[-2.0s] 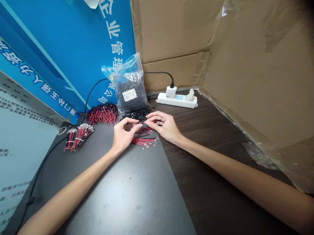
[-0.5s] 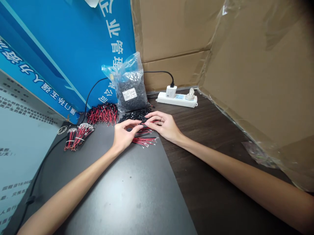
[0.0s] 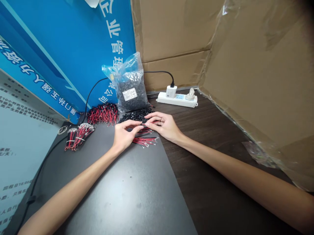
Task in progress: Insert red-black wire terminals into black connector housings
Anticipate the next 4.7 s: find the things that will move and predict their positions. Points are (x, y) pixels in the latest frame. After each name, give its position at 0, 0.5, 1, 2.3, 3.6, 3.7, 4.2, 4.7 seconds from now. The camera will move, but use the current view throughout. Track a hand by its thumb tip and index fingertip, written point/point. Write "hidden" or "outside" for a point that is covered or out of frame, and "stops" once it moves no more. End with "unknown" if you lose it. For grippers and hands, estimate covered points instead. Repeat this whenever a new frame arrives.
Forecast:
small black connector housing: (143, 124) (143, 123) (142, 124) (115, 108) hidden hidden hidden hidden
red wire with terminals: (148, 123) (148, 123) (148, 124) (122, 110) hidden hidden hidden hidden
small black connector housing: hidden hidden hidden hidden hidden hidden (128, 141) (130, 134)
left hand: (144, 126)/(143, 124) (144, 126)/(142, 124) (143, 126)/(143, 125) (115, 110)/(113, 107) (125, 134)/(124, 135) (122, 133)/(124, 134) (125, 146)/(128, 146) (129, 137)/(130, 136)
right hand: (145, 124)/(145, 119) (145, 124)/(145, 117) (144, 125)/(144, 119) (149, 116)/(151, 116) (146, 125)/(146, 129) (147, 126)/(146, 129) (149, 134)/(147, 135) (146, 134)/(146, 136)

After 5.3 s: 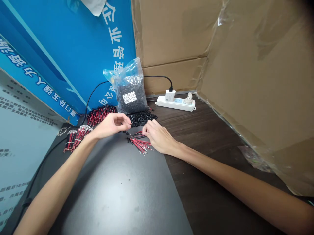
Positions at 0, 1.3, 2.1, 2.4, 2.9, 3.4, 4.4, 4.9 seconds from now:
small black connector housing: (130, 125) (142, 124) (141, 125) stops
black wire with terminals: (141, 134) (149, 123) stops
left hand: (133, 129)/(131, 126) (142, 127)/(142, 124) (141, 127)/(141, 124) (141, 127)/(141, 124) (141, 127)/(141, 125) (141, 127)/(141, 126) (141, 128)/(142, 126) (142, 129)/(143, 128)
right hand: (146, 132)/(145, 136) (145, 124)/(148, 123) (145, 125)/(149, 124) (145, 125)/(149, 124) (144, 126)/(149, 124) (144, 126)/(149, 125) (144, 127)/(146, 123) (144, 129)/(145, 124)

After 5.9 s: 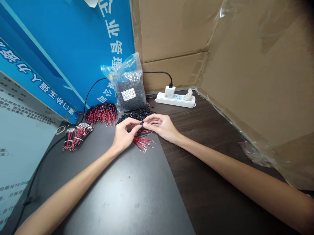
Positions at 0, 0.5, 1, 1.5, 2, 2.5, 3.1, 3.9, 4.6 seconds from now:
small black connector housing: (141, 123) (129, 117) (128, 118) (127, 118) (127, 119) (126, 119) (132, 122) (135, 123) (135, 123)
black wire with terminals: (148, 123) (136, 114) (135, 113) (133, 112) (133, 111) (132, 111) (138, 118) hidden hidden
red wire with terminals: hidden (140, 130) (140, 130) (141, 131) (142, 127) (142, 126) (147, 122) (144, 122) (143, 123)
left hand: (142, 126)/(142, 124) (131, 118)/(129, 118) (129, 119)/(128, 119) (127, 119)/(125, 119) (126, 119)/(125, 119) (125, 120)/(125, 119) (131, 123)/(131, 121) (135, 126)/(136, 122) (135, 125)/(136, 122)
right hand: (142, 126)/(143, 123) (148, 129)/(142, 123) (146, 127)/(141, 127) (142, 131)/(141, 132) (144, 125)/(143, 128) (142, 126)/(140, 129) (146, 118)/(148, 120) (150, 119)/(151, 115) (149, 120)/(148, 119)

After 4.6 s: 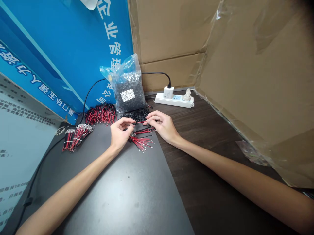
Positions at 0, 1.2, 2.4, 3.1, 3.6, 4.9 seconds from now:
small black connector housing: (134, 123) (135, 122) (137, 124) (140, 124) stops
left hand: (134, 125)/(135, 122) (136, 125)/(134, 122) (137, 126)/(136, 122) (142, 127)/(140, 123) (141, 128)/(141, 125) (143, 128)/(141, 122)

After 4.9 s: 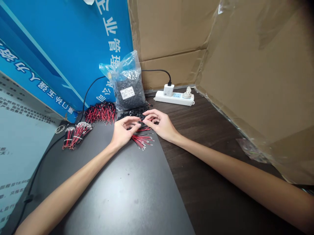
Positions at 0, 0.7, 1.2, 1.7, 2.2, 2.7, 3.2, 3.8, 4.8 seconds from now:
small black connector housing: (140, 121) (138, 120) (131, 117) (100, 103) hidden hidden hidden hidden hidden
red wire with terminals: (147, 122) (145, 121) (139, 119) (105, 111) hidden hidden hidden hidden hidden
small black connector housing: hidden hidden hidden hidden hidden (128, 127) (132, 116) (135, 117) (139, 120)
red wire with terminals: hidden hidden hidden (141, 129) (141, 130) (140, 131) (143, 119) (146, 119) (145, 120)
left hand: (143, 126)/(140, 120) (140, 123)/(138, 118) (132, 117)/(127, 113) (99, 106)/(92, 97) (122, 117)/(125, 113) (126, 127)/(129, 129) (132, 117)/(134, 116) (135, 119)/(137, 116) (138, 122)/(139, 120)
right hand: (143, 120)/(143, 115) (143, 120)/(144, 116) (147, 117)/(145, 114) (143, 126)/(142, 126) (141, 130)/(142, 131) (141, 128)/(142, 131) (145, 117)/(146, 122) (143, 117)/(145, 119) (143, 121)/(150, 122)

